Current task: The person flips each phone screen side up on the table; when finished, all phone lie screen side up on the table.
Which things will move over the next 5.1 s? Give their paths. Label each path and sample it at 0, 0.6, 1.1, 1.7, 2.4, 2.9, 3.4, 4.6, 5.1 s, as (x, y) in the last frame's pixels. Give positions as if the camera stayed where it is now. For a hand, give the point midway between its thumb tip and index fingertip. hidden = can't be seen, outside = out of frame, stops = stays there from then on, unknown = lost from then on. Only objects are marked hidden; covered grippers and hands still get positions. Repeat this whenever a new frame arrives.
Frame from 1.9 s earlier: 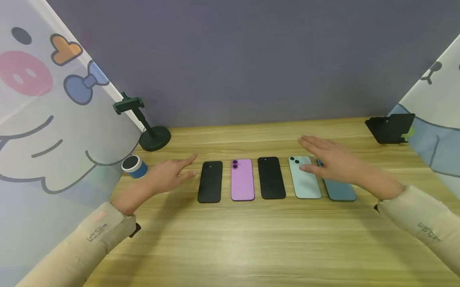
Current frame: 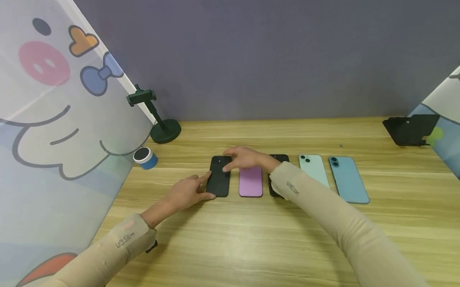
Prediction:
right hand: (221, 162) (223, 160) (224, 160) (224, 160) (220, 158) (221, 156) (221, 156) (221, 155) (217, 151)

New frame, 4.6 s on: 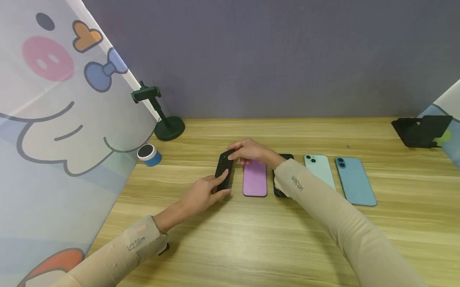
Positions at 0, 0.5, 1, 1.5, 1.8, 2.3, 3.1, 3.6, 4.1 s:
black phone: (224, 171) (223, 169) (223, 168) (219, 167) (216, 166) (215, 162) (219, 159) (221, 162) (222, 167)
left hand: (228, 183) (223, 179) (223, 179) (211, 174) (205, 172) (201, 167) (207, 167) (211, 170) (213, 175)
right hand: (226, 154) (222, 150) (222, 150) (220, 146) (224, 147) (229, 147) (226, 143) (227, 146) (228, 154)

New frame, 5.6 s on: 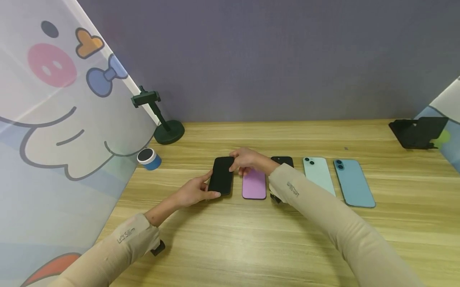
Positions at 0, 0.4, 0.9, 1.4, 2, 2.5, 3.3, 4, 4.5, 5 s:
left hand: (214, 184) (214, 184) (214, 185) (214, 186) (214, 186) (214, 186) (215, 186) (224, 175) (243, 185) (247, 189)
right hand: (228, 163) (229, 163) (228, 164) (228, 165) (227, 165) (228, 166) (228, 166) (238, 159) (259, 162) (259, 162)

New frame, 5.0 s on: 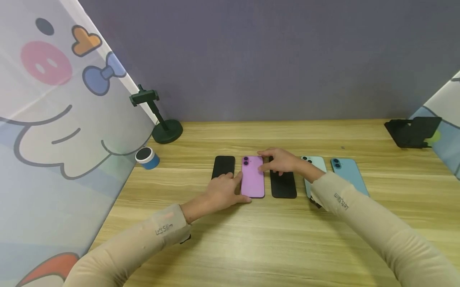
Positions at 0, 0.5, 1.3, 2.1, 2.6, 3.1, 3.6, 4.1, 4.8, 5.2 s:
left hand: (246, 189) (247, 188) (247, 188) (246, 188) (246, 188) (246, 188) (246, 187) (252, 188) (259, 188) (262, 186)

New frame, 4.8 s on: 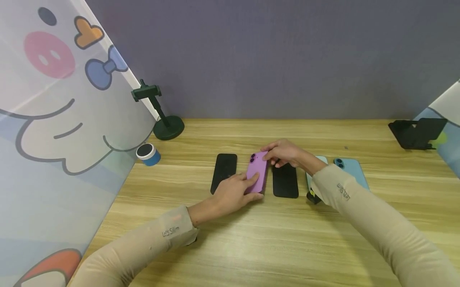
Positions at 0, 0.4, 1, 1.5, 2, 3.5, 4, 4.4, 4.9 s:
pink phone: (257, 172) (259, 172) (260, 172) (260, 170) (258, 169) (254, 164) (253, 161) stops
left hand: (261, 187) (265, 185) (267, 184) (266, 182) (262, 181) (243, 167) (242, 164) (243, 161) (245, 166)
right hand: (262, 155) (263, 154) (265, 154) (264, 153) (261, 149) (264, 144) (270, 149) (267, 144) (266, 147)

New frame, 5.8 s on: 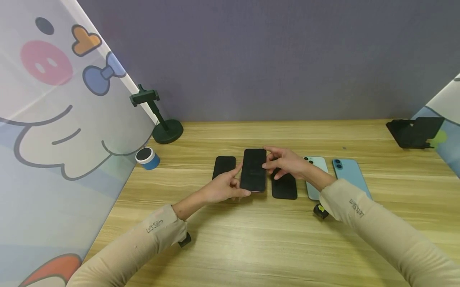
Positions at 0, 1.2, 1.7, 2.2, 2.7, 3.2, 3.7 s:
left hand: (246, 178) (242, 184) (242, 185) (243, 185) (244, 185) (245, 189) (248, 185)
right hand: (263, 155) (259, 161) (258, 162) (258, 163) (259, 158) (258, 163) (262, 159)

